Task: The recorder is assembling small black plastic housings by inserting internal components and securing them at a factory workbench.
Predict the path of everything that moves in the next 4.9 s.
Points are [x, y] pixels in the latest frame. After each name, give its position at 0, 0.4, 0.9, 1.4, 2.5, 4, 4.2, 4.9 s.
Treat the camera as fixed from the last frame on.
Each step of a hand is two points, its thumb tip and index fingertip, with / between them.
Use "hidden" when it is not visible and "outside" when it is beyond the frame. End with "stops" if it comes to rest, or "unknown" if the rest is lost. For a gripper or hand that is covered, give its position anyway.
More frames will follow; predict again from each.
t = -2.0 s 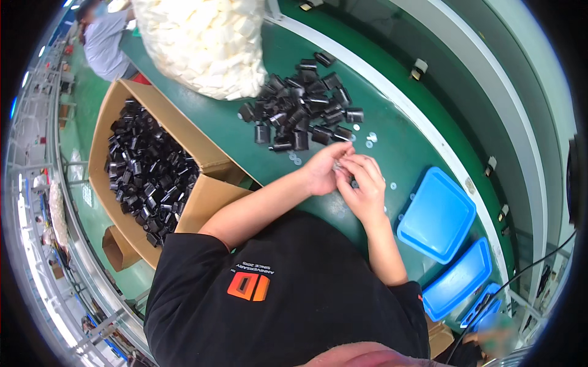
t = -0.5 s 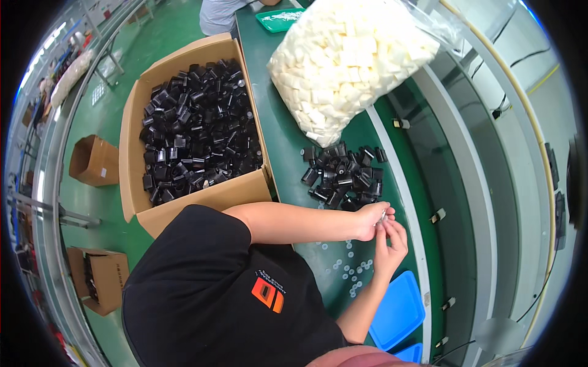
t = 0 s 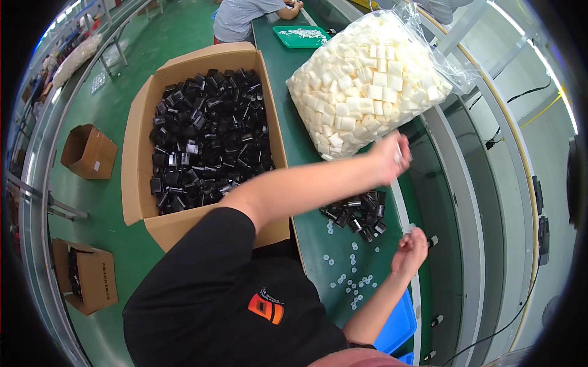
bunch of small white plastic parts: [399, 154] [292, 60] hidden hidden hidden hidden hidden hidden
bunch of translucent washers: [353, 280] [353, 280] [353, 280] [353, 280] [353, 280] [353, 280] [352, 282] [342, 273]
left hand: [400, 137]/[402, 142] [286, 46]/[291, 46] [284, 52]/[290, 50] [280, 60]/[286, 61] outside [328, 282]/[349, 261] [330, 295]/[361, 276] [330, 289]/[362, 256]
right hand: [416, 235]/[415, 231] [373, 250]/[375, 247] [313, 253]/[316, 249] [302, 266]/[303, 262] [293, 248]/[301, 255] [363, 307]/[368, 298] [365, 313]/[370, 305] [355, 270]/[371, 263]

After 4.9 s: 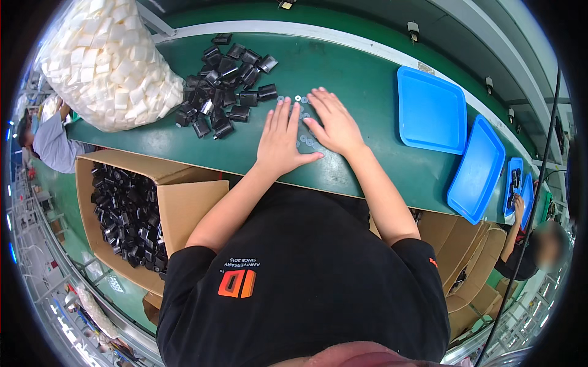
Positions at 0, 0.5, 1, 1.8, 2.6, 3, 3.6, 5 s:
bunch of translucent washers: [308, 133] [314, 125] hidden hidden [328, 94] [375, 98] [430, 109] [364, 100]
blue plastic tray: [432, 111] [432, 111] [432, 111] [432, 111] [432, 111] [432, 111] [432, 111] [388, 115]
left hand: [319, 155]/[295, 103] [321, 145]/[311, 96] [335, 118]/[331, 95] [329, 105]/[315, 74] [310, 71]/[316, 60] [356, 82]/[364, 83] [326, 92]/[331, 72] [332, 101]/[333, 92]
right hand: [310, 118]/[315, 93] [317, 107]/[314, 86] [337, 94]/[335, 82] [325, 85]/[319, 75] [349, 84]/[338, 75] [350, 92]/[344, 78] [444, 97]/[435, 91] [342, 150]/[346, 145]

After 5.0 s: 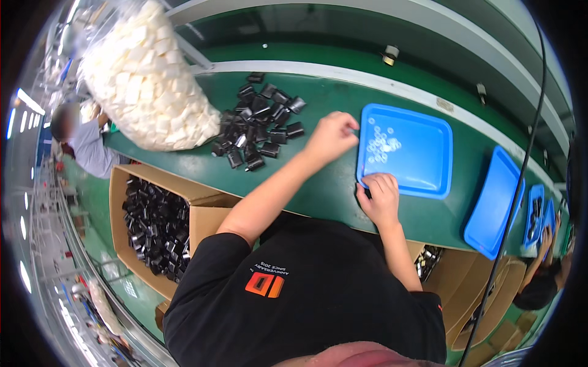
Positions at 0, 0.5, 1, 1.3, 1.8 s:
blue plastic tray: [405, 151] [404, 137] stops
left hand: [353, 139]/[354, 131] [315, 134]/[317, 129] [295, 176]/[295, 174] [303, 183]/[301, 181] [305, 177]/[304, 174]
right hand: [362, 186]/[366, 181] [370, 176]/[372, 172] [269, 61]/[265, 58] [256, 61]/[252, 62] [281, 48]/[278, 49]

